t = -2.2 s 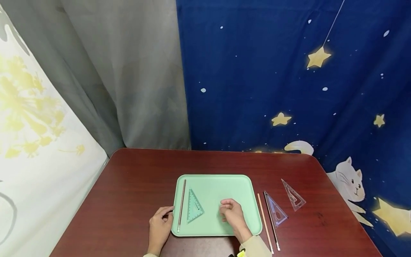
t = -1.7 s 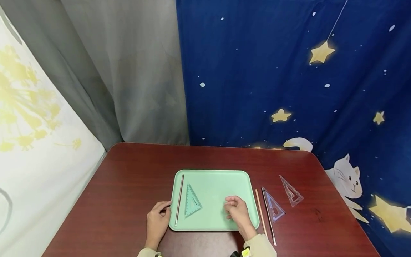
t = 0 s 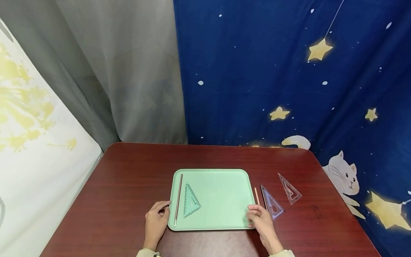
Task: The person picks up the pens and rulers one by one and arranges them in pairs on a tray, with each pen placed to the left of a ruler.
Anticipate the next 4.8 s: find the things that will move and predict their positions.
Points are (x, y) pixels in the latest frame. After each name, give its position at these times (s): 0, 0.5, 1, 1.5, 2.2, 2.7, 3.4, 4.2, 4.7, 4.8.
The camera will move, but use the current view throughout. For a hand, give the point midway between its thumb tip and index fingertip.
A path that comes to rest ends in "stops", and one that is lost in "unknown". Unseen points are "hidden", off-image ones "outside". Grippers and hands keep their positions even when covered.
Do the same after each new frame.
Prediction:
dark green pencil: (265, 202) (265, 202) (265, 202) (265, 202) (269, 216) (268, 217) (267, 216) (266, 215) (258, 214) (258, 215)
right hand: (244, 212) (253, 214) (262, 218) (267, 222) (267, 225) (266, 227) (265, 227) (261, 223) (255, 224) (254, 224)

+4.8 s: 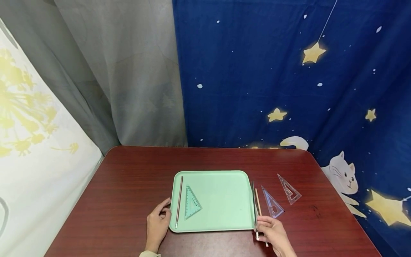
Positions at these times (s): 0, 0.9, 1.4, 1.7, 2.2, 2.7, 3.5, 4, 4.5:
dark green pencil: (255, 209) (245, 209) (241, 210) (235, 209) (226, 207) (221, 206) (213, 201) (208, 201) (206, 200)
right hand: (254, 224) (246, 225) (241, 225) (235, 224) (225, 222) (219, 221) (211, 216) (206, 214) (203, 214)

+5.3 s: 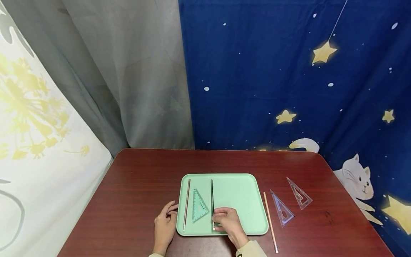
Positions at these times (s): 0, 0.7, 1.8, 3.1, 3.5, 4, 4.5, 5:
right hand: (209, 217) (208, 218) (210, 218) (225, 214) (229, 215) (235, 215) (241, 214) (247, 214)

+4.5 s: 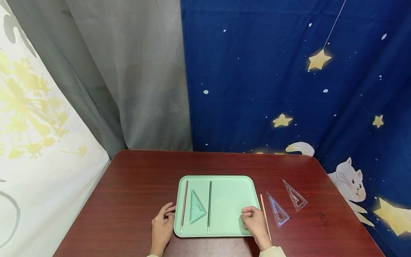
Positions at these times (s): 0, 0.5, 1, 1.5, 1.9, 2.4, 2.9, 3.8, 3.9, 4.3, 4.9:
right hand: (238, 216) (244, 215) (249, 213) (259, 213) (264, 213) (270, 214) (276, 215) stops

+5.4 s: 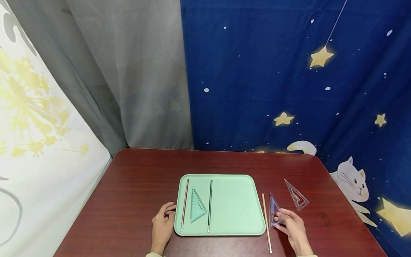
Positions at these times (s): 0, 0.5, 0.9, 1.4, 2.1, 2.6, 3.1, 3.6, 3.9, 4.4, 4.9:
translucent blue triangle ruler: (274, 212) (270, 211) (266, 208) (257, 209) (244, 206) (236, 205) (228, 204) (222, 204) (220, 203) stops
right hand: (275, 214) (271, 213) (268, 211) (259, 211) (247, 209) (238, 206) (229, 204) (223, 204) (221, 204) stops

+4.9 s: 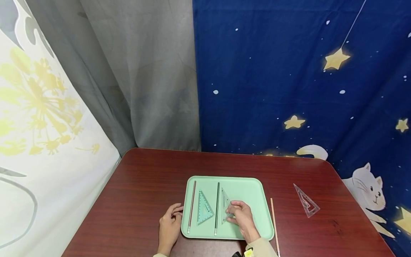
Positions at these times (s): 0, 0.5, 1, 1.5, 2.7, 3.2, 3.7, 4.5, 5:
right hand: (226, 206) (228, 206) (229, 208) (231, 207) (235, 207) (240, 208) (247, 210) (256, 212) (262, 213)

